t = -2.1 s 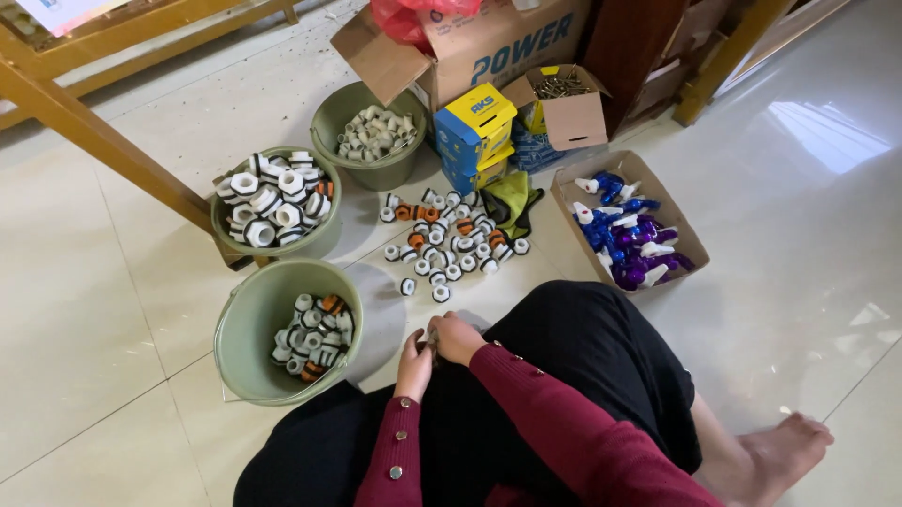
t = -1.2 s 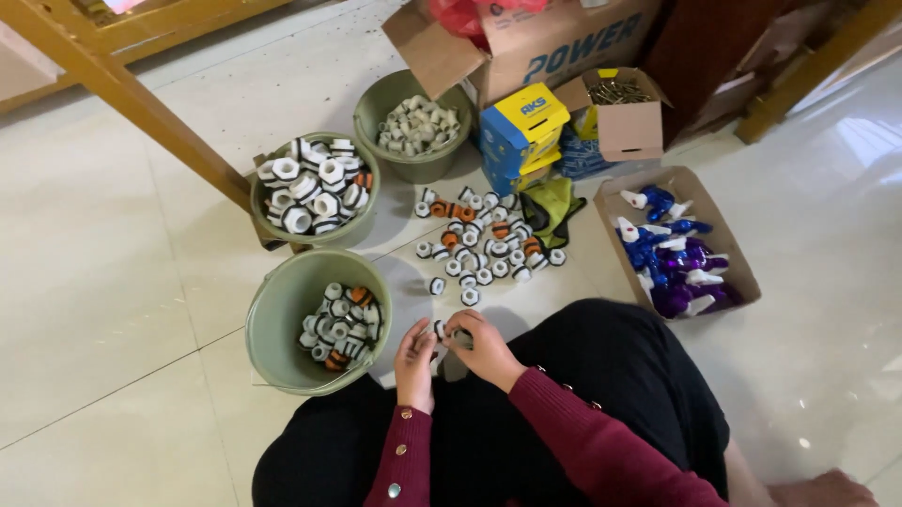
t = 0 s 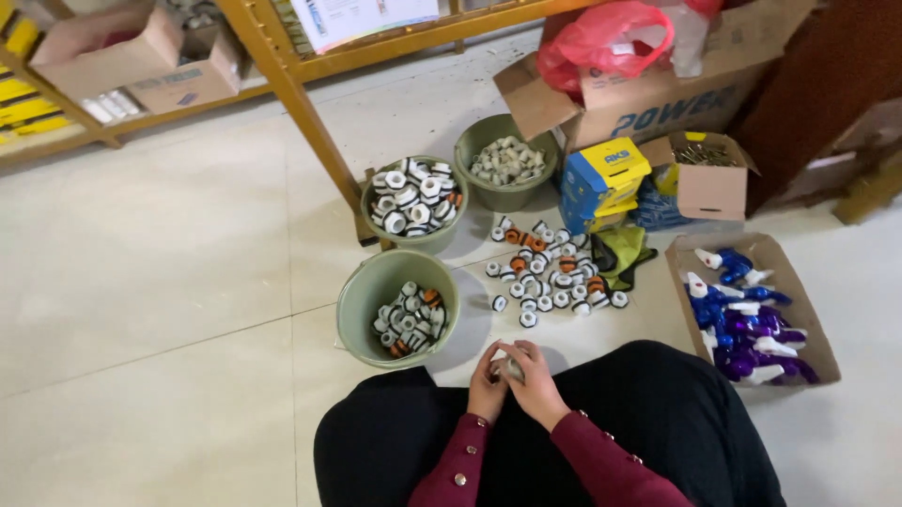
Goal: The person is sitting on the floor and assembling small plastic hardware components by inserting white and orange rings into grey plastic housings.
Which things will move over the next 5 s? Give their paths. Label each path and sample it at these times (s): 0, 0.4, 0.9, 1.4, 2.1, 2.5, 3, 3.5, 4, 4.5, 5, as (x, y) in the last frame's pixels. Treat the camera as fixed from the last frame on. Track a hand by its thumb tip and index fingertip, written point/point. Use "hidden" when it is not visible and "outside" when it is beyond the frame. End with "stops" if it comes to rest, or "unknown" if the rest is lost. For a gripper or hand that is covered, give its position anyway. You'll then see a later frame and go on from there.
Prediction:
grey cloth: (510, 369) (515, 369) (515, 343) (515, 307) (514, 328) (514, 323) (514, 317) (511, 340) (516, 338) (509, 345) (527, 322)
white fitting with black rings: (499, 362) (502, 354) (506, 344) (504, 334) (505, 327) (503, 317) (485, 313) (458, 324) (433, 334) stops
white fitting with black rings: (528, 318) (528, 318) (528, 318) (528, 318) (528, 318) (528, 318) (528, 318) (528, 318) (529, 310) (499, 329) (504, 325)
left hand: (510, 368)/(500, 341) (517, 372)/(514, 331) (500, 342)/(493, 317) (491, 320)/(483, 301) (501, 319)/(491, 302) (495, 320)/(483, 294) (488, 319)/(474, 298) (478, 317)/(471, 294) (508, 339)/(507, 326) (485, 327)/(485, 316) (497, 330)/(493, 314)
right hand: (505, 369)/(499, 347) (505, 350)/(503, 351) (499, 312)/(501, 323) (533, 288)/(523, 281) (502, 320)/(508, 305) (502, 302)/(500, 304) (501, 310)/(513, 278) (513, 353)/(508, 328) (524, 345)/(518, 330) (512, 345)/(496, 328) (525, 312)/(526, 294)

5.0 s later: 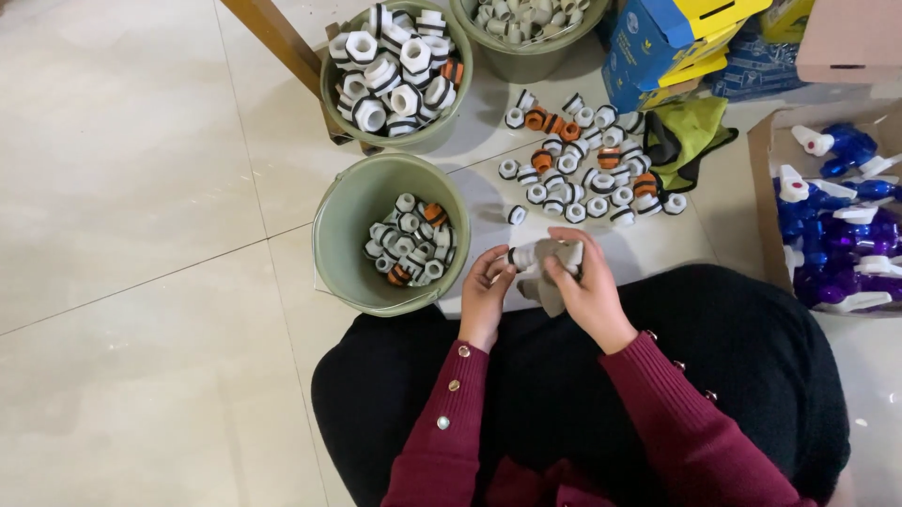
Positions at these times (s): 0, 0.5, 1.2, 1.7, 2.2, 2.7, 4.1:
grey cloth: (554, 272) (538, 278) (554, 265) (539, 271) (536, 278) (553, 268) (534, 266)
white fitting with black rings: (521, 258) (515, 255) (505, 251) (513, 249) (503, 248) (532, 254) (509, 255)
left hand: (513, 270)/(506, 248) (527, 281)/(527, 242) (503, 273)/(493, 232) (523, 278)/(511, 234) (519, 276)/(506, 234) (529, 283)/(513, 239) (514, 272)/(492, 231)
right hand: (551, 259)/(554, 232) (519, 256)/(540, 278) (544, 223)/(538, 246) (524, 244)/(535, 257) (514, 243)/(523, 260) (525, 238)/(530, 240) (535, 260)/(524, 244)

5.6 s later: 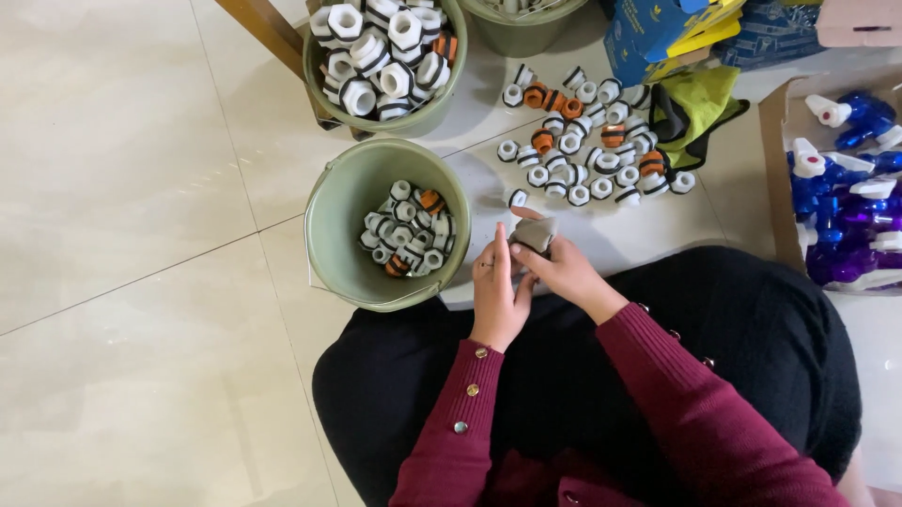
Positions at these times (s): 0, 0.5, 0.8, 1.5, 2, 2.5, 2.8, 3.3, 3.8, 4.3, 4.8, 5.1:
grey cloth: (533, 237) (553, 233) (559, 228) (562, 216) (514, 231) (535, 274) (546, 306) (526, 256) (553, 267) (560, 265) (526, 267) (532, 276)
white fitting with black rings: hidden (523, 255) (486, 246) (405, 226) hidden hidden hidden hidden hidden hidden hidden hidden
white fitting with black rings: (517, 199) (517, 199) (517, 199) (517, 199) (518, 207) (524, 232) (515, 261) (509, 258) (526, 267) (503, 259) hidden hidden
left hand: (534, 270)/(497, 226) (555, 277)/(541, 238) (557, 275)/(553, 241) (462, 251)/(420, 220) (525, 272)/(533, 256) (486, 243)/(519, 240) (509, 254)/(525, 233) (522, 257)/(512, 227) (545, 274)/(536, 250) (490, 261)/(511, 233) (501, 257)/(506, 242) (516, 253)/(522, 236)
right hand: (503, 246)/(507, 237) (530, 242)/(528, 239) (536, 220)/(538, 226) (564, 203)/(587, 183) (518, 242)/(507, 215) (556, 285)/(511, 251) (581, 313)/(528, 278) (530, 285)/(540, 238) (541, 254)/(534, 254) (531, 254)/(538, 257) (508, 293)/(523, 253) (524, 291)/(517, 257)

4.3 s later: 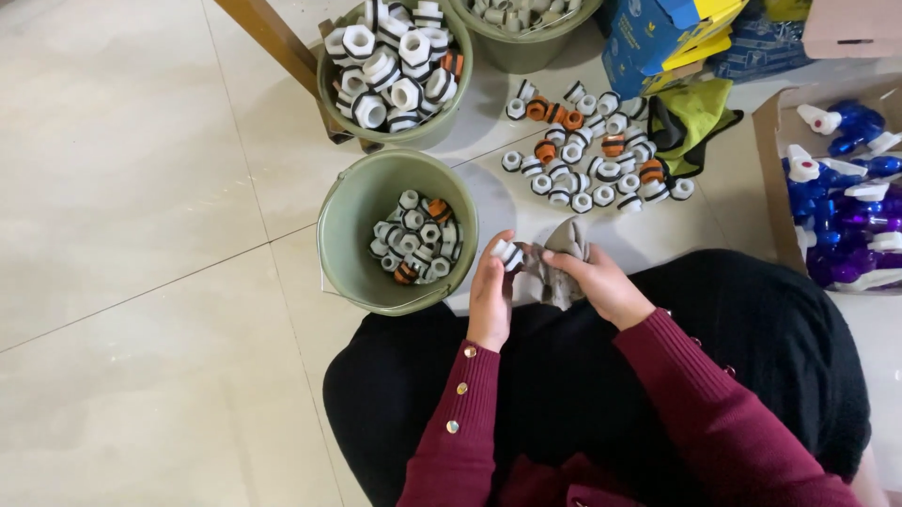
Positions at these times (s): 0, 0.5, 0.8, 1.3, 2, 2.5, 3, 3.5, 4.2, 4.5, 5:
grey cloth: (562, 263) (530, 265) (535, 274) (538, 266) (584, 227) (538, 261) (540, 260) (540, 234) (590, 249) (535, 279) (544, 277)
white fitting with black rings: (507, 255) hidden hidden hidden (535, 255) (488, 250) (440, 245) hidden hidden hidden hidden
white fitting with black rings: (560, 197) (560, 197) (560, 197) (560, 197) (560, 197) (560, 197) (560, 197) (556, 196) (530, 257) stops
left hand: (495, 257)/(514, 231) (504, 257)/(509, 244) (519, 252)/(525, 237) (508, 257)/(528, 255) (517, 257)/(519, 226) (505, 253)/(522, 233) (457, 253)/(425, 233) (511, 258)/(512, 237) (515, 254)/(526, 248) (533, 264)/(533, 245) (536, 265)/(546, 255)
right hand: (534, 253)/(540, 257) (513, 289)/(527, 252) (527, 288)/(520, 256) (529, 264)/(527, 248) (579, 211)/(580, 196) (520, 277)/(536, 251) (543, 281)/(541, 251) (557, 250)/(555, 210) (568, 256)/(577, 223) (551, 292)/(522, 242) (537, 281)/(545, 266)

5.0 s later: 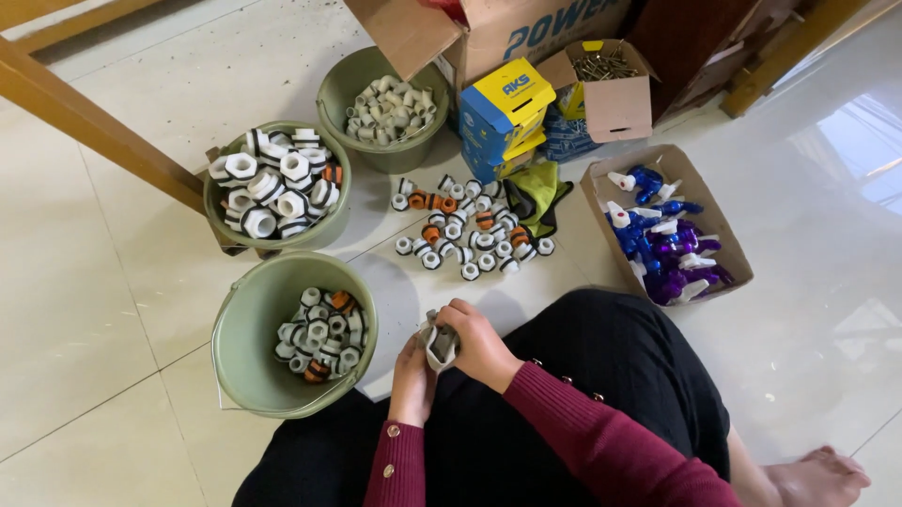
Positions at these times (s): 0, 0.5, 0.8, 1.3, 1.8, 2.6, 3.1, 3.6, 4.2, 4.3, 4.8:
grey cloth: (441, 344) (461, 300) (431, 341) (427, 347) (448, 323) (449, 321) (458, 309) (442, 322) (457, 310) (452, 305) (451, 321)
white fitting with black rings: (423, 330) (418, 331) (418, 331) (417, 332) (416, 333) (426, 333) (432, 332) (334, 328) hidden hidden hidden
white fitting with black rings: (469, 270) (469, 270) (469, 270) (469, 270) (469, 270) (469, 270) (469, 270) (469, 270) (463, 276) (458, 278) (459, 293)
left hand: (432, 334)/(441, 323) (410, 330)/(424, 320) (406, 331)/(424, 324) (408, 328)/(429, 323) (410, 337)/(415, 326) (441, 344)/(425, 317) (455, 342)/(426, 313) (354, 335)/(321, 326) (437, 340)/(420, 365) (435, 338)/(427, 367) (431, 344)/(435, 345)
right hand: (436, 349)/(439, 333) (447, 301)/(448, 299) (428, 350)/(422, 326) (437, 345)/(422, 330) (430, 334)/(434, 325) (421, 313)/(429, 324) (433, 303)/(441, 308) (419, 325)/(444, 301) (470, 315)/(464, 296) (466, 315)/(463, 296) (467, 326)/(460, 310)

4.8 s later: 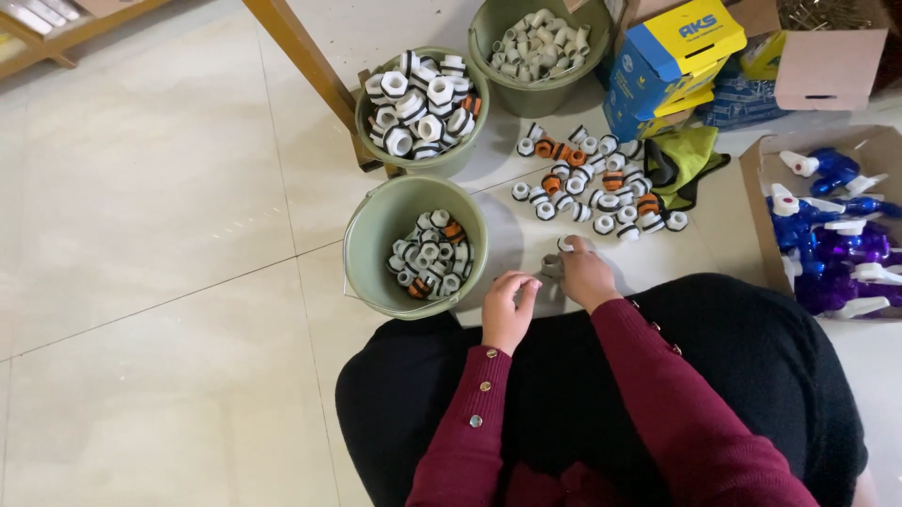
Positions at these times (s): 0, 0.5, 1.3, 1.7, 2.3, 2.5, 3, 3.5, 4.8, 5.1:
grey cloth: (552, 270) (535, 298) (546, 306) (572, 340) (538, 375) (546, 376) (524, 347) (525, 339) (519, 352) (523, 335)
white fitting with black rings: (567, 245) hidden hidden (540, 358) (524, 366) (518, 369) (506, 368) (494, 368) (496, 371) (492, 362)
left hand: (534, 281)/(538, 284) (510, 272)/(524, 263) (528, 294)/(537, 302) (554, 363)/(539, 343) (518, 348)/(537, 348) (504, 344)/(525, 357) (504, 378)/(493, 350) (500, 375)/(487, 360) (497, 388)/(490, 374) (507, 364)/(490, 368)
right hand: (568, 279)/(564, 262) (543, 313)/(528, 282) (533, 315)/(540, 292) (550, 330)/(561, 316) (526, 379)/(512, 328) (527, 379)/(517, 353) (499, 348)/(488, 312) (499, 332)/(495, 314) (497, 334)/(490, 331) (503, 340)/(507, 339)

